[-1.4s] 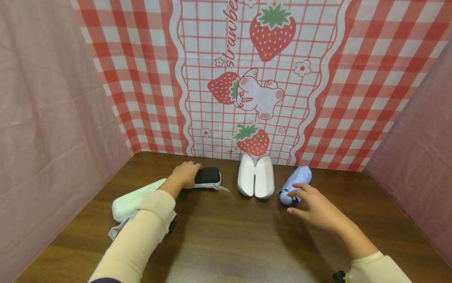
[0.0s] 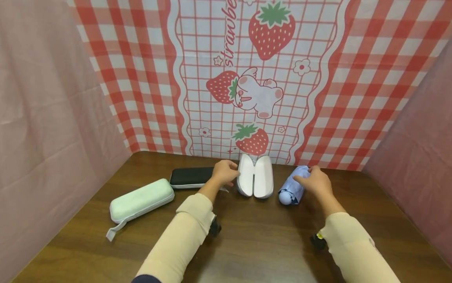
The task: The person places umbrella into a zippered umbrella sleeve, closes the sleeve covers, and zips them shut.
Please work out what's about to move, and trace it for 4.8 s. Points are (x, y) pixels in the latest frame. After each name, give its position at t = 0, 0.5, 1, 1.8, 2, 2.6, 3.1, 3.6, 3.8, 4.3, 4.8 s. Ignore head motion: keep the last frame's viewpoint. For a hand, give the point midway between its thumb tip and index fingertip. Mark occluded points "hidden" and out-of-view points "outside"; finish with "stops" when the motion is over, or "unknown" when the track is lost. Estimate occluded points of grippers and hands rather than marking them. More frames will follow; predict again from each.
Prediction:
light blue zippered case: (255, 177) (255, 177) (255, 182) (254, 194) (254, 199) (258, 202) (257, 203) (252, 203) stops
folded blue umbrella: (294, 185) (293, 185) (294, 189) (288, 196) (282, 200) (277, 206) (269, 207) (262, 208) (260, 208) stops
left hand: (243, 170) (244, 172) (243, 175) (242, 184) (242, 188) (246, 190) (246, 190) (243, 187) stops
right hand: (305, 174) (299, 178) (301, 181) (293, 185) (285, 189) (279, 195) (271, 196) (270, 198) (271, 198) (285, 187) (279, 193)

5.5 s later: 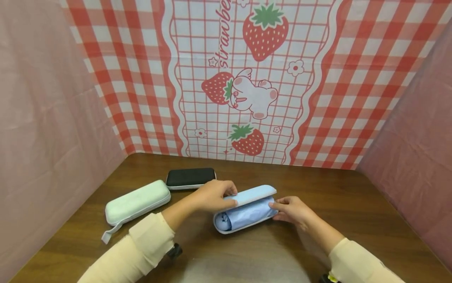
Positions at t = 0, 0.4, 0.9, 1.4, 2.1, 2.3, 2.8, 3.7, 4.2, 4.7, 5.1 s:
light blue zippered case: (245, 209) (247, 211) (248, 214) (251, 215) (252, 217) (252, 217) (250, 220) (246, 223) (246, 223) (249, 223) (252, 221)
left hand: (239, 199) (242, 207) (243, 215) (243, 219) (243, 220) (242, 222) (243, 221) (257, 205) (259, 207) (253, 205) (242, 200)
right hand: (275, 204) (285, 202) (285, 200) (279, 195) (269, 210) (268, 211) (268, 215) (268, 219) unknown

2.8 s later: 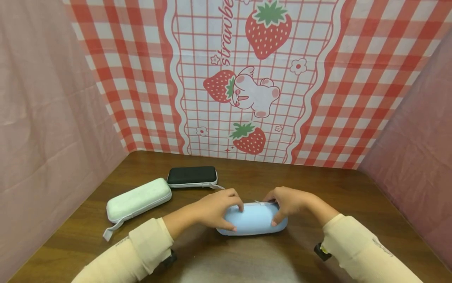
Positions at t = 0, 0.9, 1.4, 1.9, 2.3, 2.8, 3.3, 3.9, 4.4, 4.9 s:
light blue zippered case: (251, 219) (247, 222) (247, 222) (250, 222) (254, 220) (260, 217) (262, 215) (259, 210) stops
left hand: (244, 220) (258, 204) (260, 206) (255, 203) (243, 199) (234, 194) (230, 198) (228, 194) (225, 196) (225, 202)

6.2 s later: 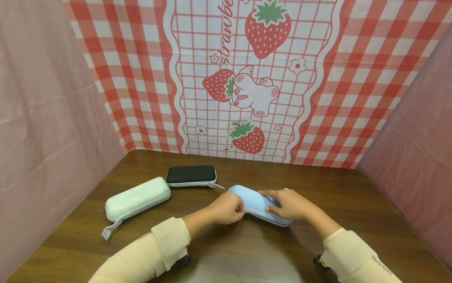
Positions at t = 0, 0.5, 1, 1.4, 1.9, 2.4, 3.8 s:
light blue zippered case: (259, 206) (261, 206) (260, 208) (254, 209) (250, 211) (253, 210) (261, 201)
left hand: (246, 213) (248, 209) (245, 209) (239, 204) (238, 201) (233, 204) (239, 209)
right hand: (266, 200) (265, 200) (263, 202) (260, 194) (259, 202) (267, 206) (267, 196)

